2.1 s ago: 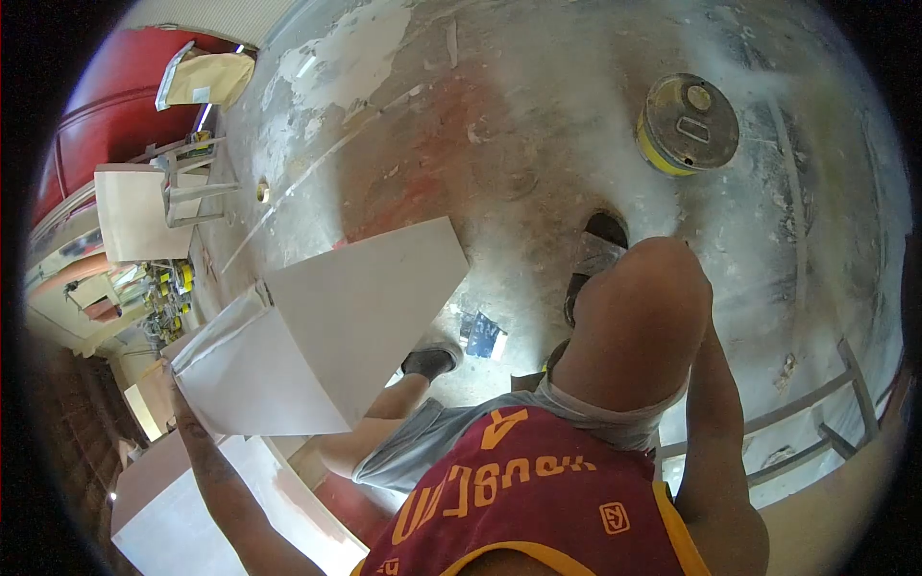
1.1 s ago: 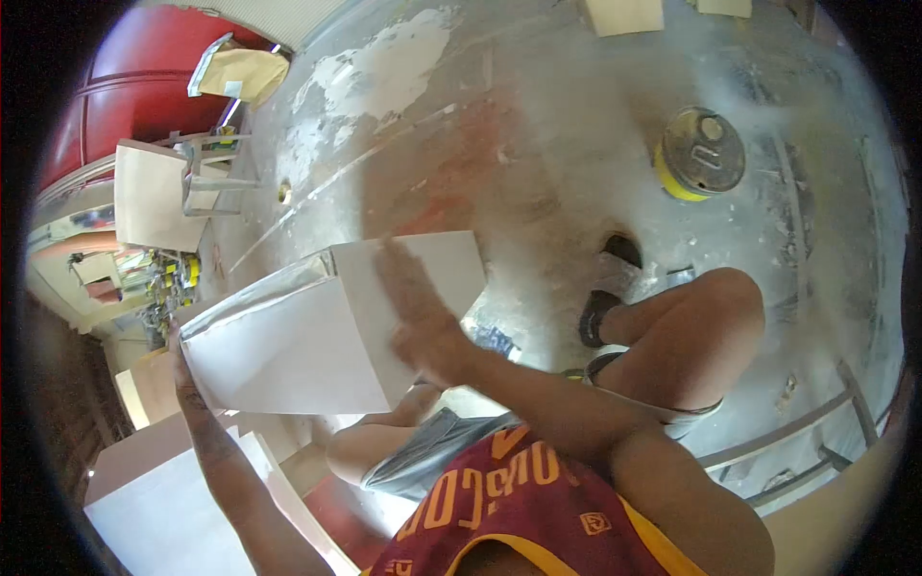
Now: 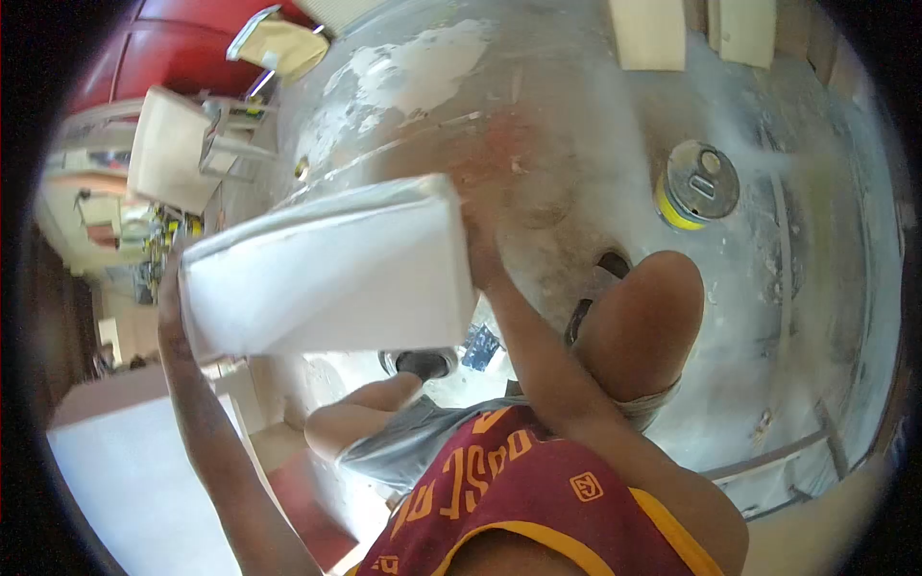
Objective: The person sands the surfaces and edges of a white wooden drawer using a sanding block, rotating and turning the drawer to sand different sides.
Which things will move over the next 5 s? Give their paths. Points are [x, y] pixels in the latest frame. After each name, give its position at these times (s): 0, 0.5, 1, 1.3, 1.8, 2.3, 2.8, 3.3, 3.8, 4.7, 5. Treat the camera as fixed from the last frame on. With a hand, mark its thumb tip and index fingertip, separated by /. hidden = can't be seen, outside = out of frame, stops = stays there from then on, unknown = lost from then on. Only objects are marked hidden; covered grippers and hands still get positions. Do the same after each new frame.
white wooden drawer: [331, 274] [353, 295] [337, 298] [342, 295] [282, 318] [279, 309] [299, 291] [307, 282] [303, 278] [325, 292] [317, 245]
dark gray sanding block: hidden hidden hidden hidden hidden hidden hidden hidden [281, 315] [102, 358] [136, 359]
left hand: [172, 247]/[192, 231] [168, 257]/[194, 262] [216, 297]/[245, 294] [240, 293]/[269, 294] [170, 301]/[182, 267] [185, 260]/[192, 232] [189, 254]/[188, 219] [203, 253]/[184, 220] [180, 235]/[205, 215] [195, 229]/[208, 197] [175, 213]/[208, 198]
right hand: [455, 216]/[461, 193] [513, 194]/[515, 174] [451, 127]/[477, 104] [369, 132]/[411, 106] [276, 198]/[307, 160] [580, 168]/[599, 128] [613, 191]/[628, 164] [631, 171]/[647, 141] [384, 269]/[351, 194] [190, 336]/[152, 229] [217, 353]/[184, 248]

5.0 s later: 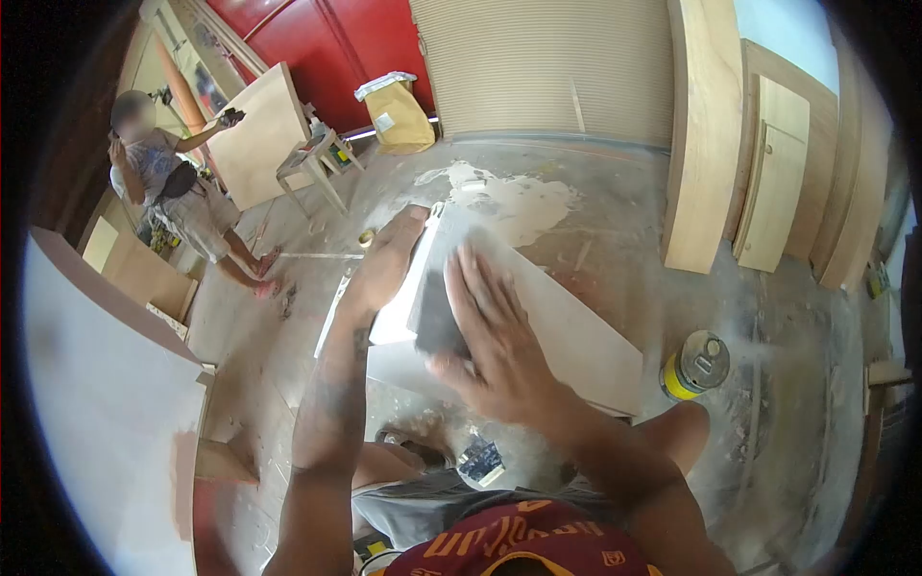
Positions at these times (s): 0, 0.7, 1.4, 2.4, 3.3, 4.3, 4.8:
white wooden drawer: [526, 317] [514, 317] [411, 342] [420, 348] [496, 356] [476, 338] [484, 342]
dark gray sanding block: [447, 300] [417, 290] [402, 289] hidden [430, 338] [600, 334] [623, 333]
left hand: [422, 216]/[433, 226] [407, 216]/[417, 224] [393, 220]/[394, 225] [386, 231]/[394, 221] [366, 257]/[372, 230] [356, 253]/[361, 230] [365, 249]/[369, 228]
right hand: [434, 346]/[465, 255] [393, 348]/[436, 249] [392, 310]/[410, 224] [537, 301]/[544, 276] [397, 385]/[420, 309] [561, 327]/[583, 305] [589, 335]/[602, 326]

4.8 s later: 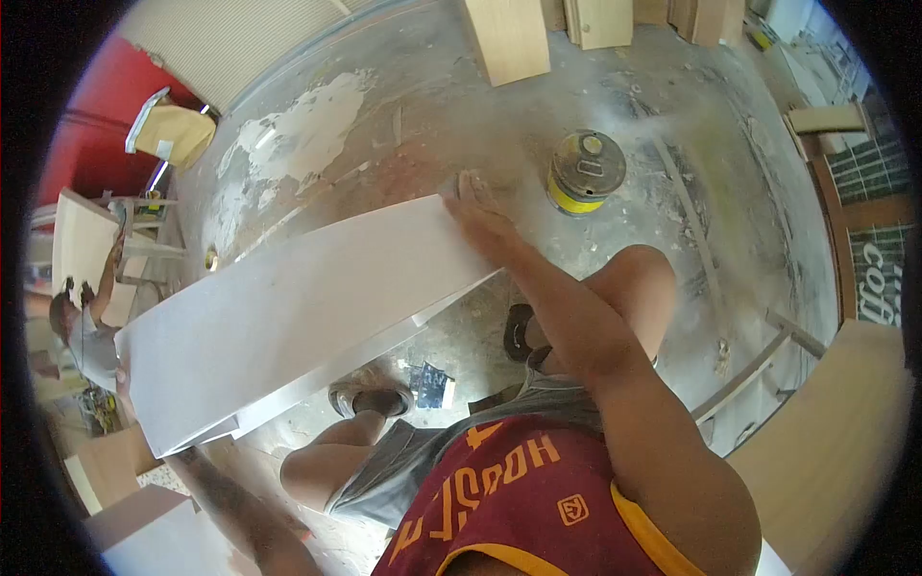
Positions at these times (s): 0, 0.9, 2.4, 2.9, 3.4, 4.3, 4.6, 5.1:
white wooden drawer: [303, 317] [334, 291] [257, 326] [267, 325] [268, 323] [231, 366] [233, 390] [249, 371]
dark gray sanding block: [461, 190] [269, 318] [345, 251] [443, 212] [297, 261] [262, 330] [249, 326] hidden
left hand: [135, 349]/[130, 321] [134, 347]/[130, 321] [134, 338]/[135, 315] [151, 351]/[136, 326] [147, 353]/[129, 325] [158, 281]/[155, 251] [155, 317]/[148, 274] [187, 358]/[169, 329]
right hand: [419, 218]/[433, 196] [264, 379]/[245, 302] [315, 306]/[300, 232] [415, 240]/[419, 202] [300, 289]/[280, 250] [299, 396]/[261, 289] [266, 355]/[208, 281] [300, 325]/[264, 232]

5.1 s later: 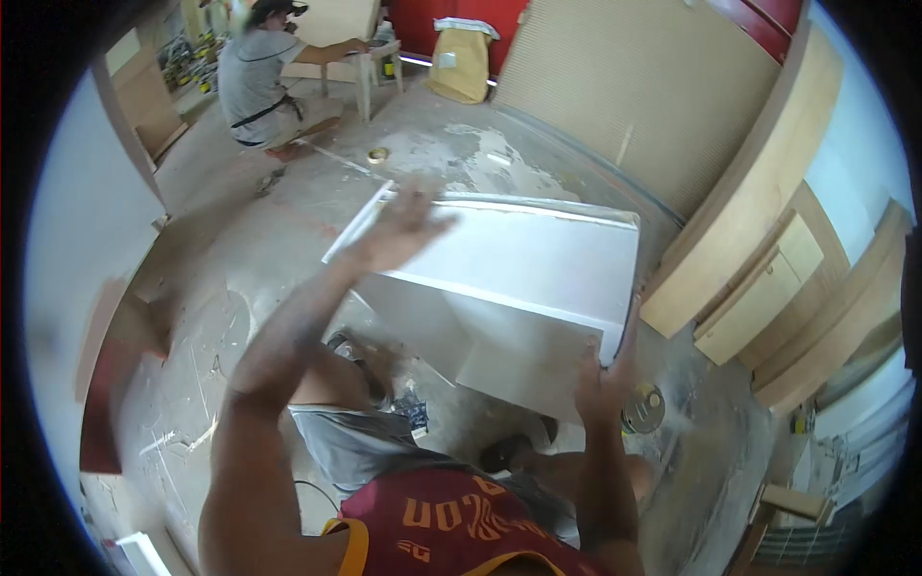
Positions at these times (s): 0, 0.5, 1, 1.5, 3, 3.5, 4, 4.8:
white wooden drawer: [497, 300] [500, 299] [492, 274] [522, 267] [515, 327] [508, 325] [519, 321] [532, 300]
dark gray sanding block: hidden hidden hidden hidden [438, 394] [417, 411] [464, 423] [454, 369]
left hand: [455, 224]/[441, 185] [459, 283]/[461, 237] [360, 253]/[339, 246] [437, 227]/[415, 222] [398, 313]/[408, 326] [398, 316]/[405, 327] [403, 317]/[409, 328] [425, 312]/[434, 321]
right hand: [591, 339]/[633, 300] [605, 336]/[638, 305] [634, 274]/[648, 260] [653, 233]/[657, 223] [441, 413]/[434, 372] [446, 457]/[436, 401] [468, 438]/[458, 385] [457, 390]/[454, 361]

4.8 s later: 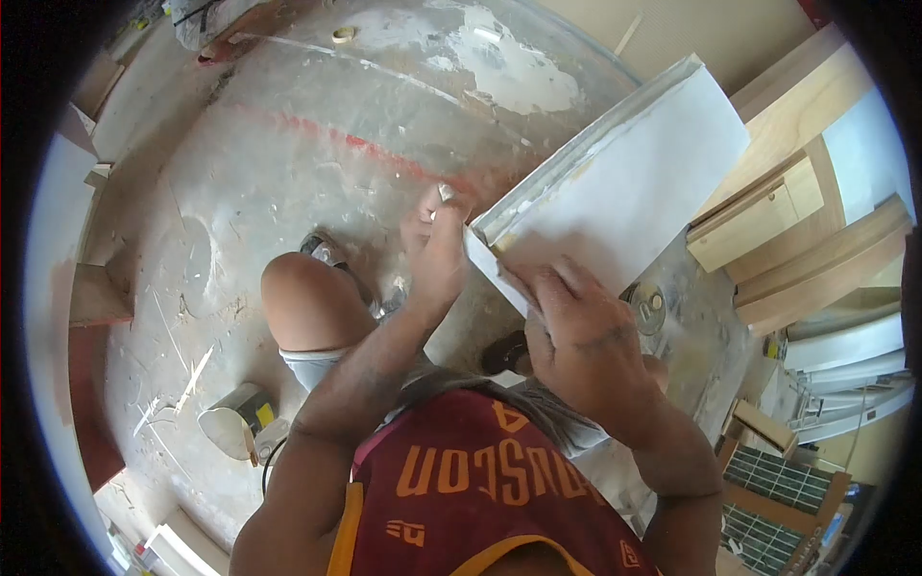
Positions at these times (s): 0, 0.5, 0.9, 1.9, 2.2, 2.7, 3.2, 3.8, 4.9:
white wooden drawer: [605, 194] [603, 199] [613, 199] [597, 206] [578, 216] [617, 218] [652, 243] [636, 258] [637, 252]
dark gray sanding block: [521, 288] [559, 315] [547, 299] [685, 351] [673, 327] [651, 321] [619, 309] [707, 175] [725, 102]
left hand: [455, 204]/[468, 216] [461, 212]/[472, 225] [459, 210]/[469, 228] [443, 199]/[449, 228] [418, 239]/[421, 263] [548, 302]/[576, 170] [735, 215]/[749, 150] [705, 118]/[691, 88] [677, 101]/[669, 60]
right hand: [527, 317]/[522, 277] [548, 310]/[539, 289] [553, 310]/[539, 285] [663, 356]/[662, 339] [682, 308]/[673, 278] [655, 306]/[648, 282] [631, 304]/[611, 275] [689, 182]/[722, 165] [700, 130]/[724, 102]

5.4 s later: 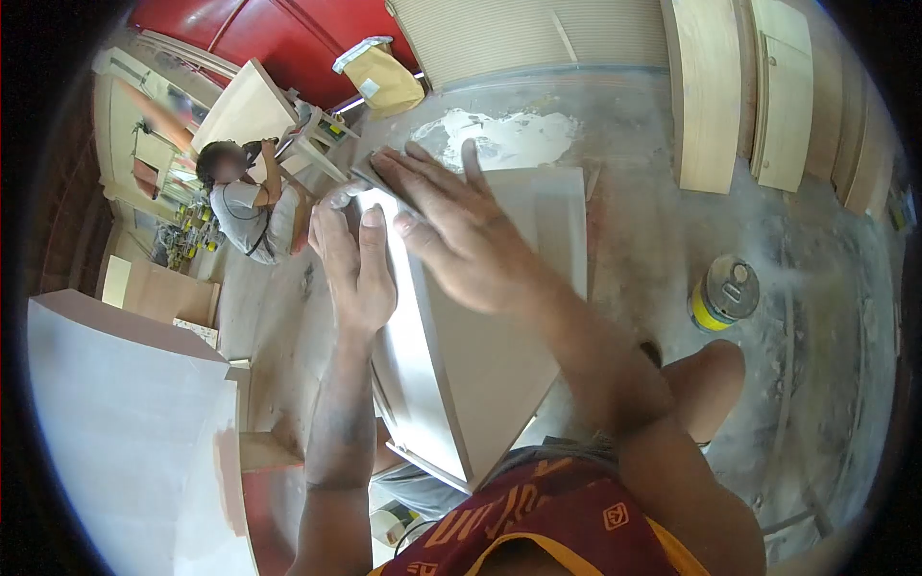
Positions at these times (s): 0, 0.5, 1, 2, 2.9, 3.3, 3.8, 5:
white wooden drawer: [475, 324] [478, 297] [478, 299] [410, 302] [375, 288] [371, 287] [365, 291] [399, 273]
dark gray sanding block: [386, 183] [430, 281] [404, 320] hidden hidden hidden hidden [545, 336]
left hand: [370, 213]/[366, 187] [368, 208]/[366, 184] [365, 232]/[358, 202] [405, 223]/[353, 185] [390, 221]/[341, 176] [381, 220]/[332, 182] [373, 216]/[331, 182] [403, 196]/[364, 156]
right hand: [415, 221]/[404, 158] [424, 322]/[430, 249] [430, 321]/[378, 323] [450, 454]/[433, 440] [442, 455]/[434, 445] [501, 408]/[496, 404] [471, 425]/[453, 410] [538, 354]/[528, 341]

